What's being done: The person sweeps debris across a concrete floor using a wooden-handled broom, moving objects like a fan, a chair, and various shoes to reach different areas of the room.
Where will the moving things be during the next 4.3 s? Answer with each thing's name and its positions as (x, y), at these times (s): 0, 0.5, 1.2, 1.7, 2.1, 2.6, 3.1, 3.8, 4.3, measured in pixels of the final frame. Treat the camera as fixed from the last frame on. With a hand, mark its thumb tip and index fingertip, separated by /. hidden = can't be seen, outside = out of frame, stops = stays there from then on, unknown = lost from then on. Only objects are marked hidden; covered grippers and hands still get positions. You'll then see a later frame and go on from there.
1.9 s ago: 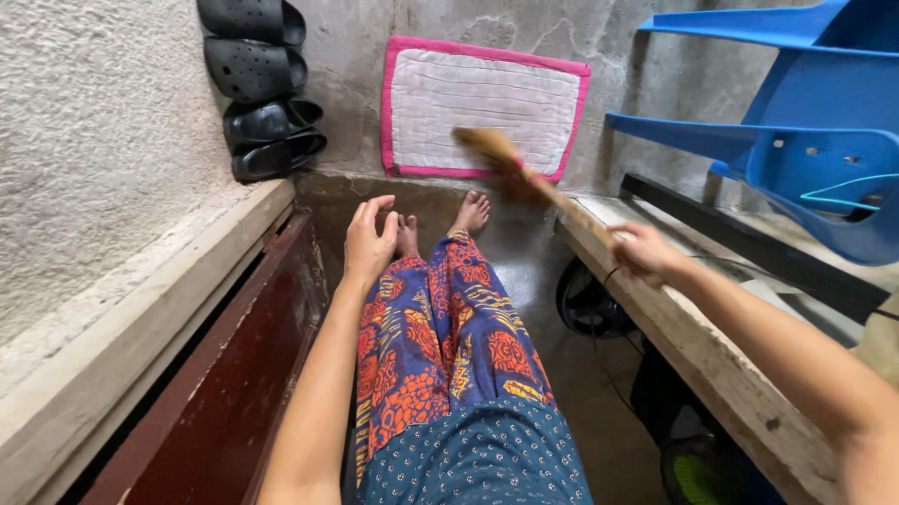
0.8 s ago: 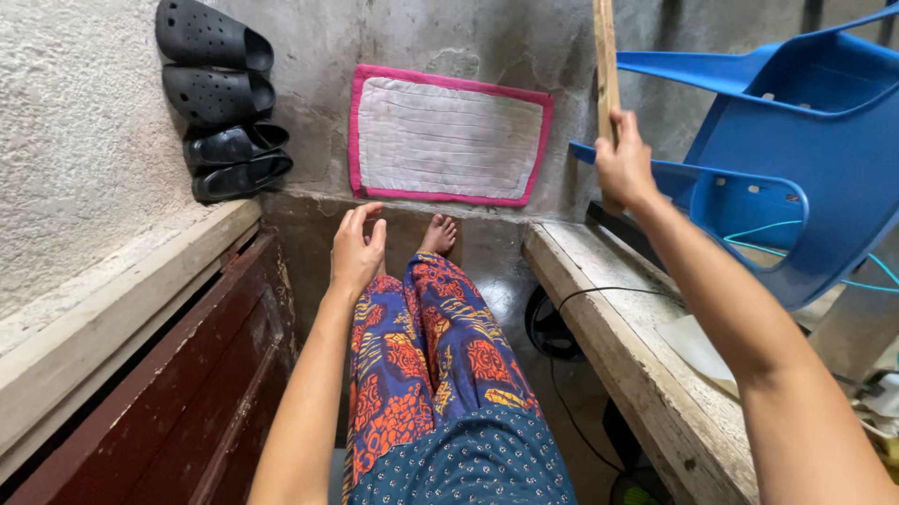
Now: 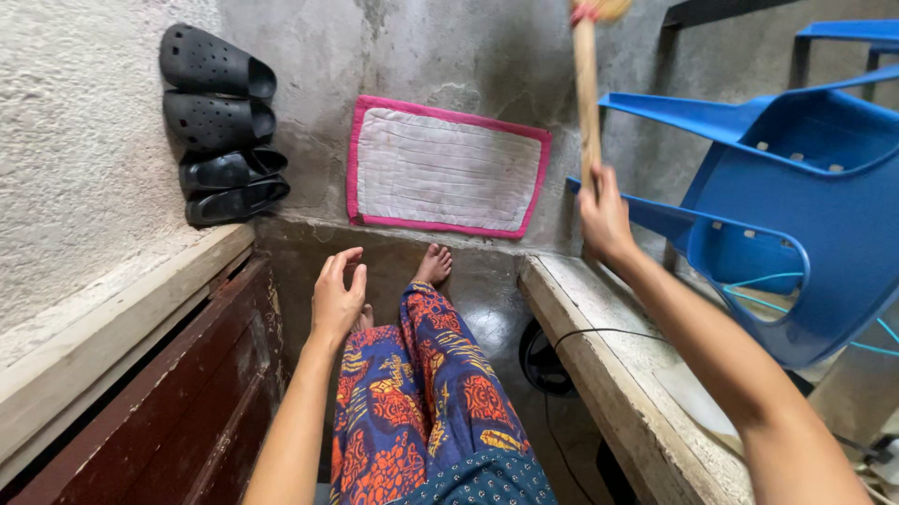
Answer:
wooden-handled straw broom: (584, 56) (427, 170) (386, 211) (343, 249) (486, 183) (484, 239) (546, 243) (579, 288) (569, 283)
left hand: (362, 267)/(359, 250) (351, 270)/(347, 253) (294, 289)/(291, 274) (263, 299)/(262, 283) (262, 302)/(263, 286) (300, 293)/(303, 276) (582, 293)/(593, 267) unknown
right hand: (584, 193)/(593, 166) (484, 231)/(476, 212) (450, 273)/(449, 255) (423, 346)/(425, 319) (462, 280)/(478, 256) (502, 317)/(507, 295) (515, 363)/(529, 338) (537, 395)/(544, 372) (530, 403)/(536, 380)

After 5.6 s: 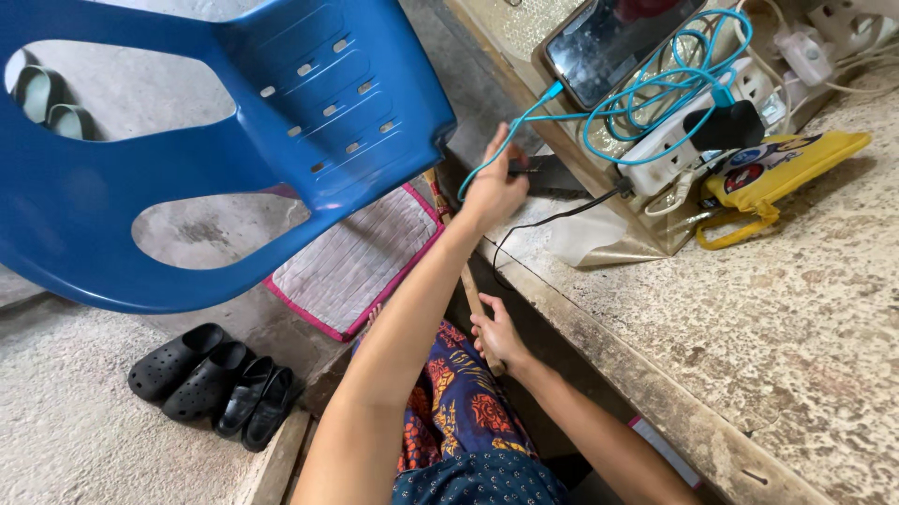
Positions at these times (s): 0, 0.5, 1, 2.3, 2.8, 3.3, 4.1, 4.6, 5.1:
wooden-handled straw broom: (449, 224) (437, 232) (448, 219) (447, 221) (450, 238) (442, 226) (442, 228) (456, 252) (449, 231)
blue plastic chair: (239, 126) (239, 126) (239, 126) (239, 126) (239, 126) (239, 126) (239, 126) (239, 126) (275, 150)
turquoise charging cable: (503, 143) (512, 131) (476, 197) (626, 35) (588, 69) (530, 120) (509, 137) (525, 139) (544, 141)
left hand: (520, 176)/(519, 145) (531, 160)/(527, 125) (501, 231)/(505, 200) (744, 49)/(766, 15) unknown
right hand: (473, 319)/(479, 297) (464, 325)/(469, 303) (470, 290)/(467, 283) (462, 298)/(461, 284) (472, 305)/(475, 285) (471, 299)/(474, 280) (469, 299)/(473, 280) (471, 301)/(474, 282) (480, 321)/(483, 299)

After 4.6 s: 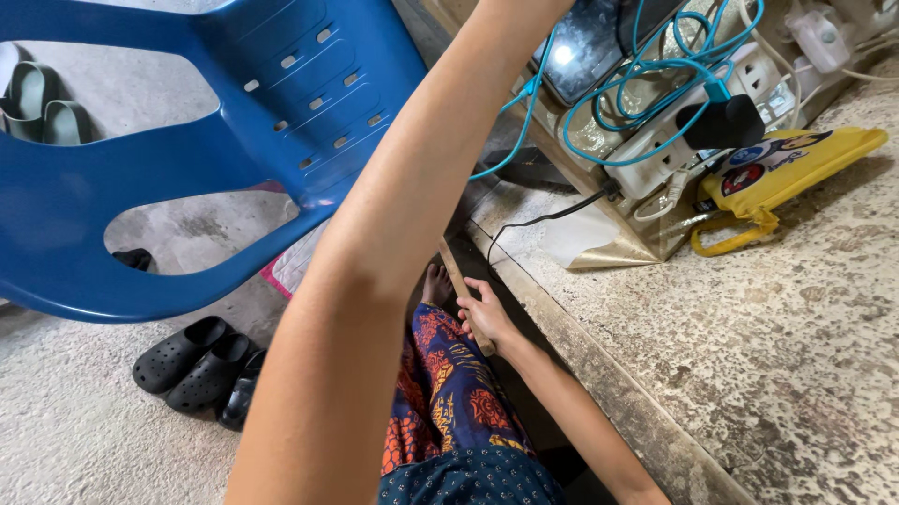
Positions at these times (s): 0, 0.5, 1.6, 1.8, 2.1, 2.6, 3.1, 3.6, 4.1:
wooden-handled straw broom: (445, 250) (436, 229) (266, 206) (249, 247) (231, 176) (388, 158) (520, 94) (482, 93) (424, 67)
blue plastic chair: (225, 126) (254, 147) (139, 212) (115, 222) (103, 238) (107, 227) (125, 221) (121, 209) (118, 205)
right hand: (460, 300)/(465, 280) (467, 322)/(472, 299) (382, 411)/(369, 378) (402, 388)/(375, 354) (346, 310)/(325, 271) (413, 291)/(427, 257) (514, 114)/(512, 119) (475, 140)/(474, 139) (439, 184)/(456, 160)

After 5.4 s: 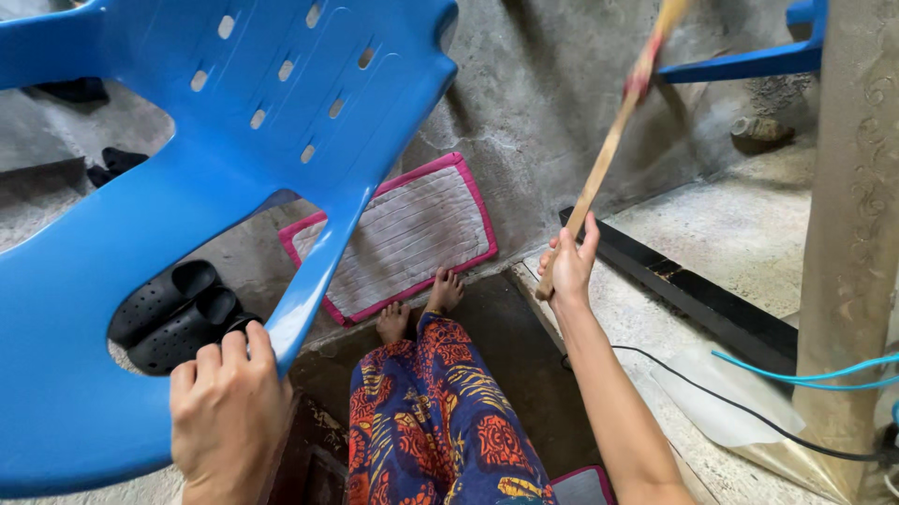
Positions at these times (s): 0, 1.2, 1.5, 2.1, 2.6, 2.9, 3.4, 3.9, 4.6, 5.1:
wooden-handled straw broom: (622, 119) (552, 235) (453, 161) (449, 138) (528, 175) (463, 174) (428, 194) (513, 226) (589, 143) (571, 194)
blue plastic chair: (197, 147) (170, 187) (177, 204) (170, 218) (156, 226) (137, 230) (144, 243) (165, 233) (170, 211) (145, 220)
left hand: (265, 363)/(249, 333) (253, 361)/(249, 357) (256, 368)/(253, 366) (265, 368)/(256, 360) (261, 351)/(250, 335) (256, 348)/(243, 325) (262, 342)/(251, 337) (274, 349)/(253, 345) (309, 341)/(252, 356) (305, 343)/(249, 355)
right hand: (566, 219)/(588, 201) (513, 330)/(533, 312) (497, 245)/(485, 235) (485, 189)/(476, 193) (498, 206)/(503, 209) (491, 289)/(502, 254) (458, 297)/(465, 272) (500, 275)/(502, 278) (564, 148)/(558, 161) (527, 236)/(535, 230)

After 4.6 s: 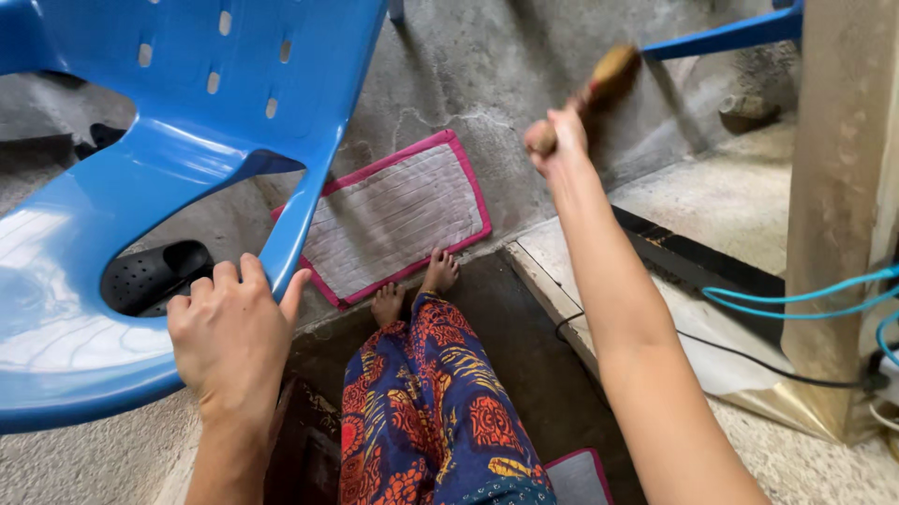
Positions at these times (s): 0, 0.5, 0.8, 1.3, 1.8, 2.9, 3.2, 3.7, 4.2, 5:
wooden-handled straw broom: (579, 102) (561, 151) (417, 77) (467, 217) (489, 256) (552, 262) (569, 286) (455, 236) (468, 319) (404, 202)
blue plastic chair: (162, 140) (136, 149) (130, 171) (103, 186) (189, 220) (666, 162) (709, 185) (519, 326) stops
left hand: (304, 276)/(246, 289) (299, 279)/(244, 288) (304, 277)/(245, 278) (52, 312)/(81, 268) (228, 369)/(194, 300) (658, 289)/(627, 245) (754, 306)/(688, 218) (637, 392)/(609, 313) (337, 397)/(328, 378) (341, 299)/(324, 296)
right hand: (554, 108)/(549, 121) (519, 195)/(527, 190) (475, 166)/(471, 151) (500, 305)/(499, 280) (517, 380)/(522, 340) (546, 364)/(552, 336) (578, 361)/(567, 345) (469, 259)/(466, 264) (432, 357)/(437, 359) (439, 323)/(450, 291)

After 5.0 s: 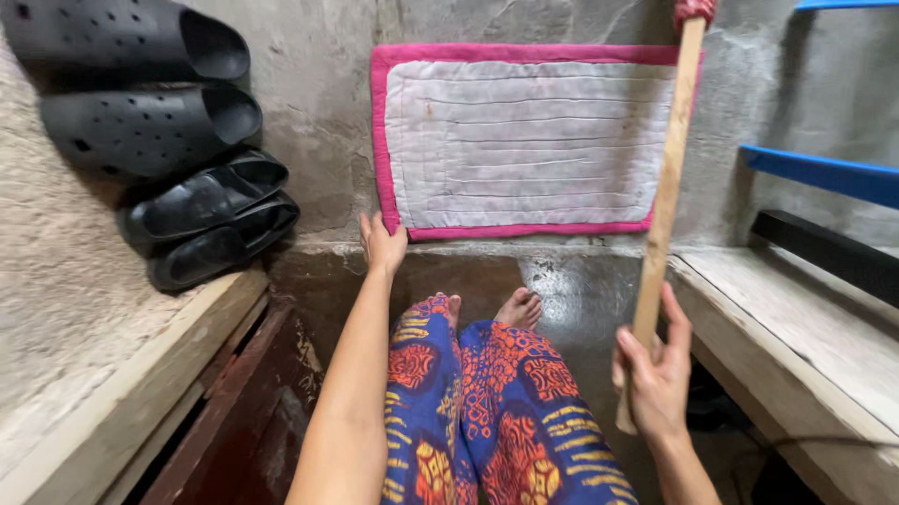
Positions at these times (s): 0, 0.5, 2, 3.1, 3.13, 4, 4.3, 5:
wooden-handled straw broom: (684, 91) (653, 135) (339, 397) (698, 383) (701, 418) (824, 259) outside outside
white mat with pink border: (531, 140) (537, 140) outside outside outside (308, 281) (308, 292) (123, 412)
left hand: (400, 224)/(377, 209) (396, 179)/(370, 173) unknown
right hand: (621, 335)/(664, 289) (620, 348)/(660, 300) outside/(463, 469) outside outside outside outside (713, 79)/outside

